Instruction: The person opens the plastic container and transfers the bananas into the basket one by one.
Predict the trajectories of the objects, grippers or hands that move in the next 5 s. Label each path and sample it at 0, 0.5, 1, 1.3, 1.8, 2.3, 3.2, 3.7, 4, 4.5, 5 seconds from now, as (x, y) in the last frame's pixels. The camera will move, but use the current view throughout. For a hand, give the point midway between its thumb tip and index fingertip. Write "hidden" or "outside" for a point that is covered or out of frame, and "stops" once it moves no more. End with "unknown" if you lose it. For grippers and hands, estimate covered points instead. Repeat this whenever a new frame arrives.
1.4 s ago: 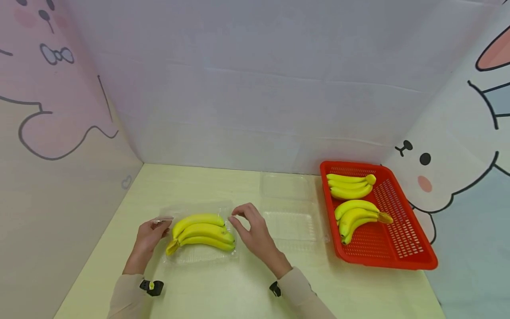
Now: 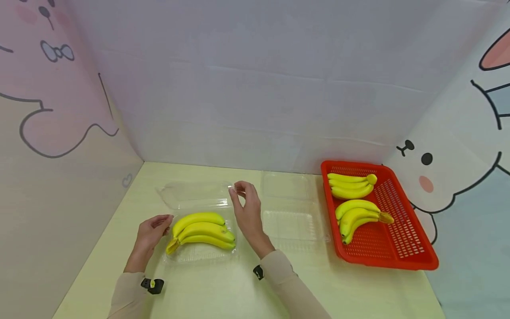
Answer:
right hand: (231, 188) (232, 184) (232, 186) (231, 187) (233, 191) (234, 194) (233, 197) (227, 196) (222, 199) (211, 204) (199, 214)

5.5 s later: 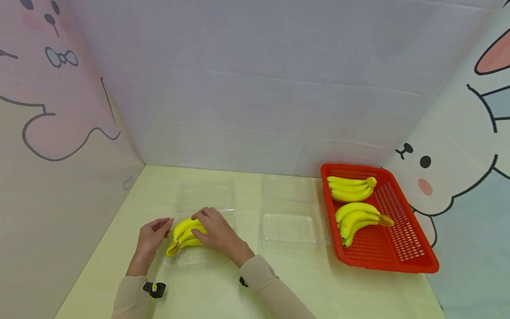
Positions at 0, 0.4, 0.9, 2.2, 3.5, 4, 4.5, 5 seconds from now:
right hand: (191, 226) (185, 233) (179, 242) (170, 248) (167, 242) (169, 240) (176, 232) (185, 228)

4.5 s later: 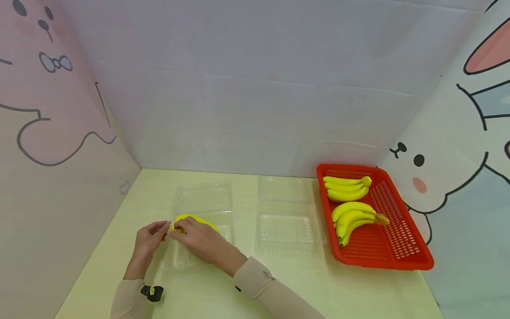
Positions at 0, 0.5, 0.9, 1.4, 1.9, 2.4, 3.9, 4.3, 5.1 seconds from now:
bunch of yellow bananas: (198, 231) (197, 236) (196, 234) (201, 230) (211, 221) (218, 217) (247, 214) (254, 214) (273, 215)
right hand: (173, 236) (181, 231) (187, 229) (195, 224) (212, 213) (228, 207) (270, 207) (280, 207) (304, 213)

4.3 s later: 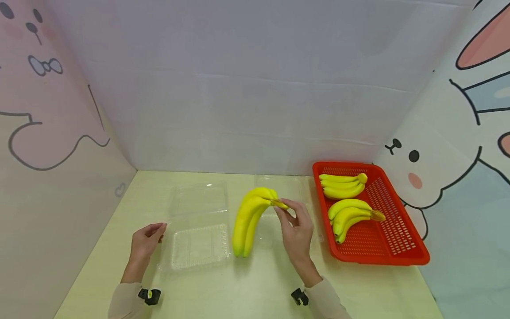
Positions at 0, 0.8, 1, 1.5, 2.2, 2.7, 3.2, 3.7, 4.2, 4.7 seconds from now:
bunch of yellow bananas: (250, 214) (269, 214) (274, 215) (293, 216) (319, 216) (340, 218) (357, 220) (369, 224) (372, 228) (367, 233)
right hand: (276, 206) (300, 211) (307, 212) (328, 217) (356, 221) (381, 224) (398, 228) (412, 234) (414, 239) (404, 239)

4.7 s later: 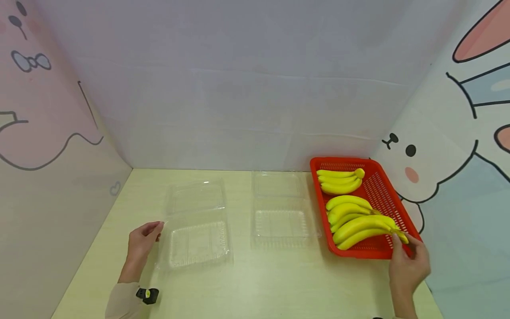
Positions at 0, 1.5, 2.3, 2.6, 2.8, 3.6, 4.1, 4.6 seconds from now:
clear plastic clamshell container: (197, 226) (197, 225) (197, 226) (197, 226) (198, 225) (200, 221) (202, 219) (206, 216)
left hand: (160, 225) (160, 225) (160, 224) (160, 225) (161, 224) (164, 218) (167, 214) (171, 209)
right hand: (400, 234) (392, 239) (384, 235) (379, 234) (376, 233) (365, 224) (357, 219) (350, 214)

